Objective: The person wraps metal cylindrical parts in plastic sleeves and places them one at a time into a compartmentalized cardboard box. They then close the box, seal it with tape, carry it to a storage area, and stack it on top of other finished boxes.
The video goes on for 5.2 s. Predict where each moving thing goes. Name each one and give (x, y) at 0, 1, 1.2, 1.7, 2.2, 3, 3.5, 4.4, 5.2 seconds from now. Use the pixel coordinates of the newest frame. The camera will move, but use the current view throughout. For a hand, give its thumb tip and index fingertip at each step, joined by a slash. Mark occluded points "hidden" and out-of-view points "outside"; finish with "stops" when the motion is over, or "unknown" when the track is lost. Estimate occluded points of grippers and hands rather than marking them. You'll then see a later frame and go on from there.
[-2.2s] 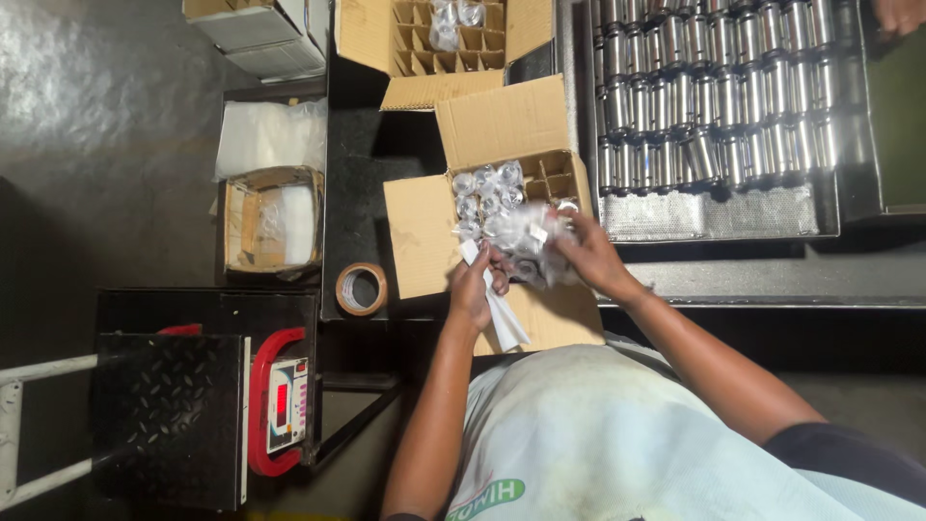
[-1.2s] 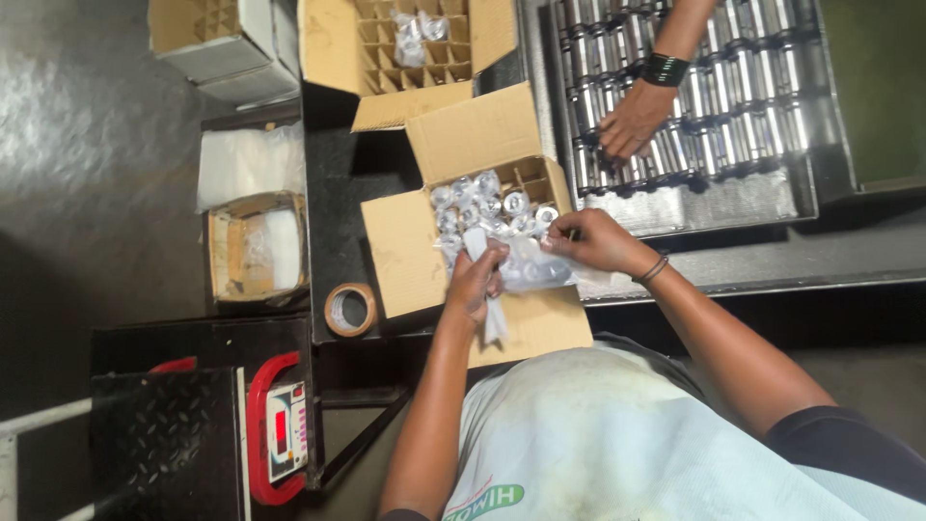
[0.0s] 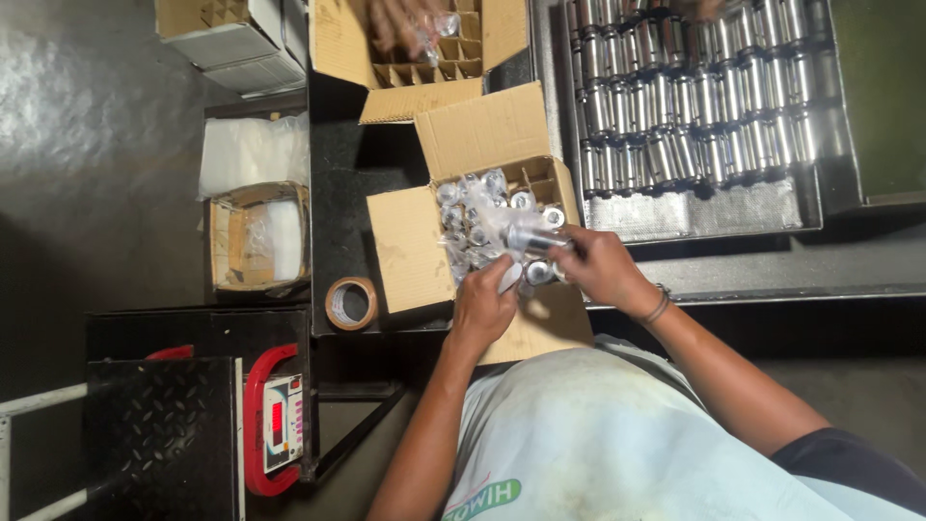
bundle of plastic sleeves: (508, 278) (500, 304) (516, 303) (516, 280) (497, 251) (522, 269) (487, 299) (495, 265) (493, 247)
metal cylindrical part: (538, 240) (509, 182) (518, 177) stops
metal cylindrical part: hidden hidden hidden hidden hidden (539, 251) (548, 194) stops
clear plastic sleeve: (509, 232) (506, 179) (509, 175) hidden hidden hidden hidden hidden hidden
clear plastic sleeve: hidden hidden hidden (539, 248) (531, 235) (531, 251) (547, 196) hidden hidden
clear plastic sleeve: hidden hidden hidden hidden hidden hidden hidden (546, 259) (521, 245)
left hand: (521, 271)/(518, 257) (504, 278)/(515, 272) (522, 280)/(533, 268) (507, 249)/(512, 243) (532, 252)/(520, 253) (541, 253)/(545, 255) (494, 259)/(499, 265) (518, 236)/(516, 240) (510, 236)/(505, 243)
right hand: (561, 243)/(557, 247) (531, 221)/(518, 168) (525, 203)/(516, 156) (549, 228)/(552, 240) (589, 234)/(598, 188) (561, 256)/(551, 232) (550, 220)/(536, 193) (567, 244)/(576, 233) (626, 213)/(613, 229)

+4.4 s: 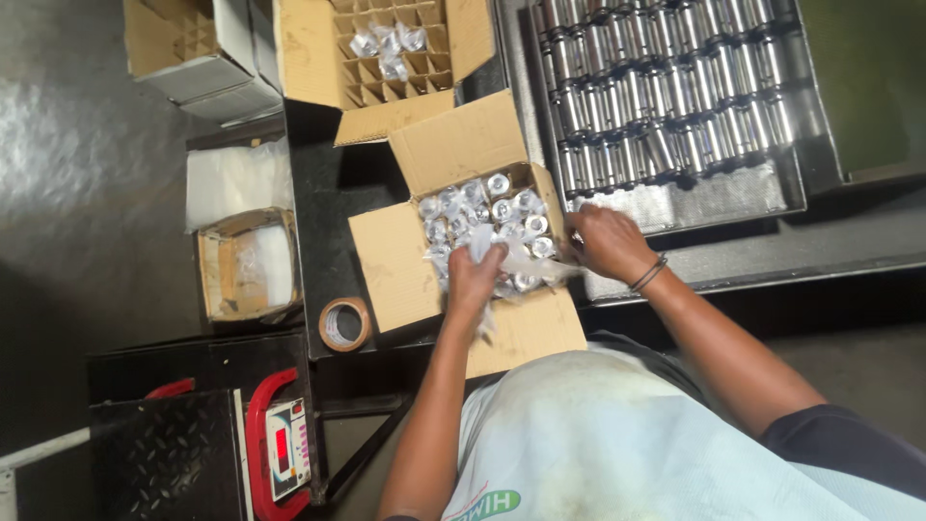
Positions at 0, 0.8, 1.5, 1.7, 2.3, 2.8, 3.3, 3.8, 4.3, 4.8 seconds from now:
bundle of plastic sleeves: (482, 275) (476, 259) (506, 293) (500, 288) (465, 313) (506, 275) (470, 261) (555, 323) (503, 286) (497, 292)
metal cylindrical part: hidden (583, 207) (495, 253) (477, 263) (543, 160) (521, 180) stops
metal cylindrical part: hidden hidden hidden hidden hidden hidden hidden hidden (633, 164) (544, 287)
clear plastic sleeve: (532, 265) (503, 255) (468, 252) (465, 265) (530, 146) hidden hidden hidden hidden hidden
clear plastic sleeve: hidden hidden hidden hidden hidden (529, 291) (560, 248) (570, 282) (540, 234) (530, 286)
left hand: (503, 245)/(502, 248) (491, 248)/(487, 255) (501, 305)/(504, 277) (497, 295)/(508, 276) (461, 274)/(463, 277) (486, 262)/(482, 251) (462, 233)/(460, 233) (559, 245)/(561, 252) (521, 246)/(508, 248) (481, 244)/(489, 252)
right hand: (552, 249)/(561, 236) (610, 213)/(599, 229) (530, 261)/(524, 250) (523, 271)/(511, 256) (541, 174)/(554, 152) (515, 263)/(521, 264) (569, 237)/(569, 250) (565, 267)/(556, 232) (648, 171)/(648, 189) (536, 263)/(522, 271)

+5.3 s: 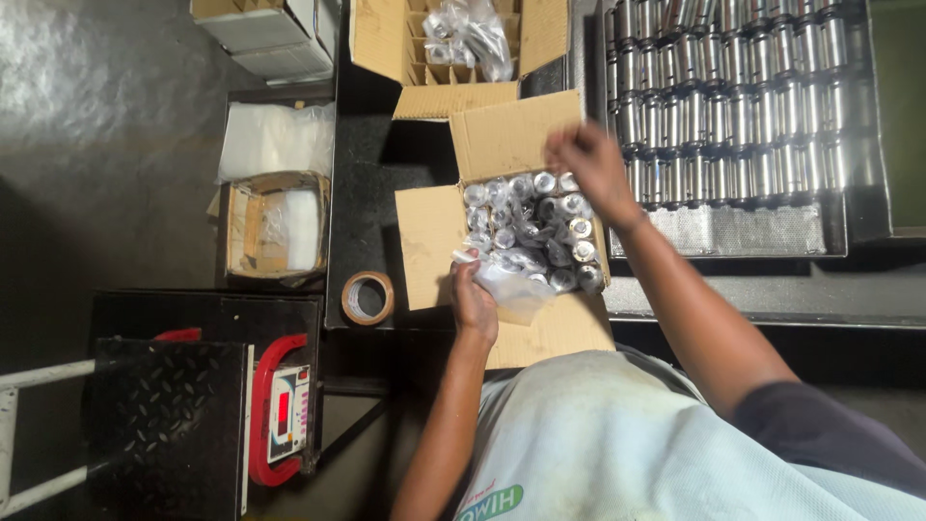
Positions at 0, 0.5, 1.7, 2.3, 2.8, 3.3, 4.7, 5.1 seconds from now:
white cardboard box with dividers: (531, 234) (531, 234) (531, 234) (531, 234) (532, 231) (497, 291) (512, 296) (507, 294)
roll of brown tape: (368, 298) (368, 298) (368, 298) (368, 298) (368, 298) (368, 298) (388, 296) (529, 278)
bundle of plastic sleeves: (509, 282) (542, 268) hidden hidden hidden hidden hidden hidden
metal cylindrical part: hidden hidden (562, 276) (458, 67) hidden hidden hidden hidden
left hand: (471, 262)/(473, 251) (551, 255)/(541, 272) (508, 235)/(517, 247) (467, 303)/(473, 316) (512, 297)/(509, 295) (459, 301)/(396, 257) (514, 305)/(510, 274) (536, 322)/(514, 295)
right hand: (552, 143)/(549, 148) (580, 277)/(584, 255) (561, 252)/(543, 257) (542, 92)/(547, 84) (636, 287)/(609, 285) (551, 266)/(607, 190) (394, 326)/(394, 316) (545, 307)/(538, 282)

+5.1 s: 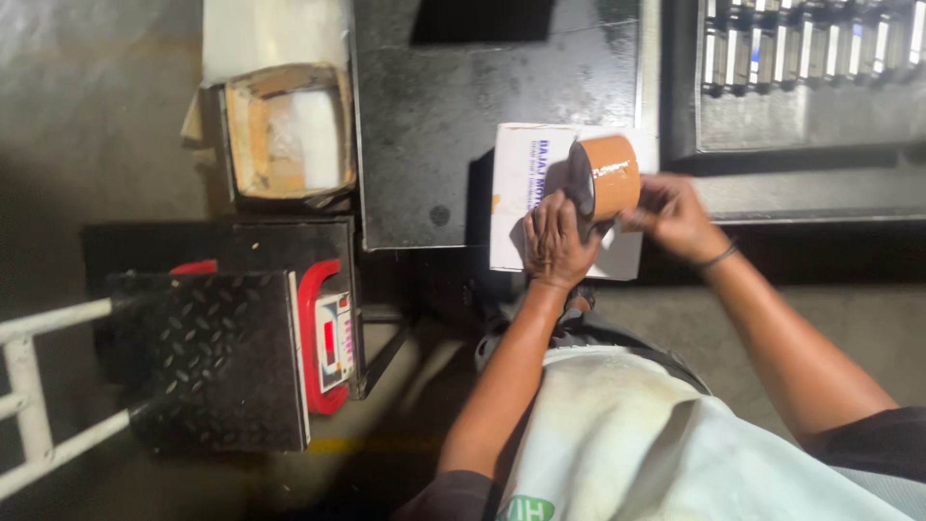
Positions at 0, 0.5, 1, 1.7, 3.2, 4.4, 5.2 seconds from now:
white cardboard box with dividers: (567, 200) (570, 201) (568, 200) (568, 196) (583, 214) (279, 309) (268, 304)
roll of brown tape: (605, 177) (604, 190) (569, 174) hidden (421, 231) (421, 231) hidden
left hand: (593, 231)/(570, 202) (612, 238)/(566, 210) (601, 225)/(549, 205) (551, 257)/(532, 239) (517, 267)/(504, 266) (339, 384)/(340, 388) (243, 386)/(240, 360)
right hand: (621, 210)/(609, 183) (578, 126)/(578, 138) (552, 133)/(565, 102) (502, 119)/(508, 106) (635, 137)/(629, 120) (284, 193)/(296, 200) (228, 190)/(235, 209)

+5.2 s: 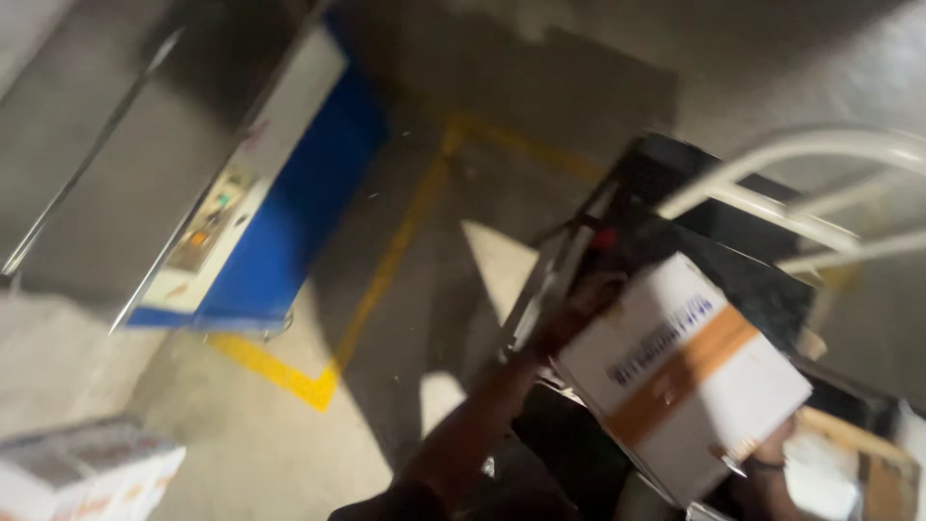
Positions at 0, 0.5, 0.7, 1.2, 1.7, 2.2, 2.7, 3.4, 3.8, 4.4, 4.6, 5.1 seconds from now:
white cardboard box with dividers: (680, 379) (465, 485) outside outside outside outside outside hidden hidden hidden hidden hidden
left hand: (604, 291)/(623, 291) outside/(423, 495) outside outside outside outside outside outside outside outside outside (365, 511)/(366, 506)
right hand: (794, 385)/(759, 358) (465, 395)/(451, 400) outside outside outside outside outside outside outside outside outside outside

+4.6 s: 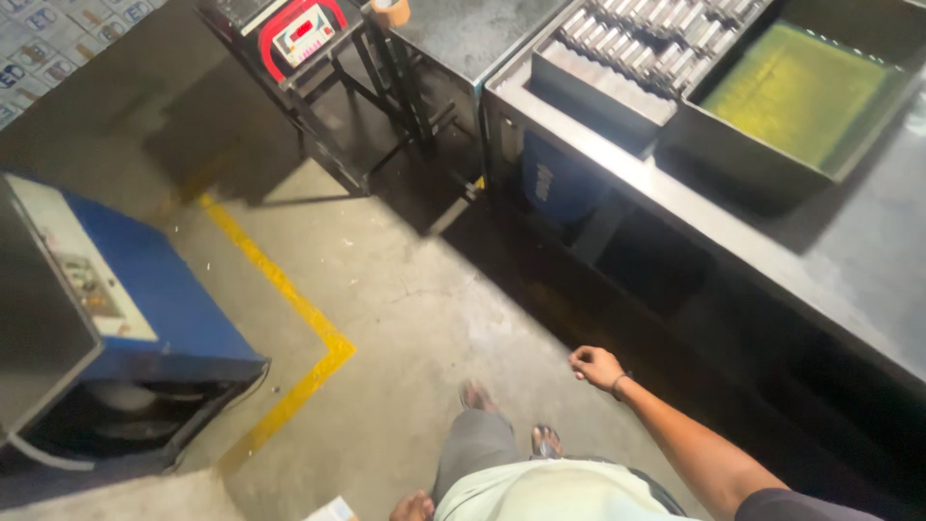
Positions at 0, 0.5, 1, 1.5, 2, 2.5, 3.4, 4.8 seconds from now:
white cardboard box with dividers: hidden outside outside outside outside (497, 25) (496, 17) (499, 29)
left hand: (429, 470)/(433, 472) (380, 284)/(383, 289) (381, 153)/(384, 160) (381, 134)/(381, 141) outside (434, 85)/(450, 31) (440, 82)/(451, 30) (449, 70)/(456, 50)
right hand: (564, 356)/(564, 360) (541, 273)/(544, 276) (506, 64)/(508, 61) (550, 12)/outside (526, 50)/(555, 33) (491, 100)/(511, 88) (528, 64)/(565, 59) (514, 85)/(533, 84)

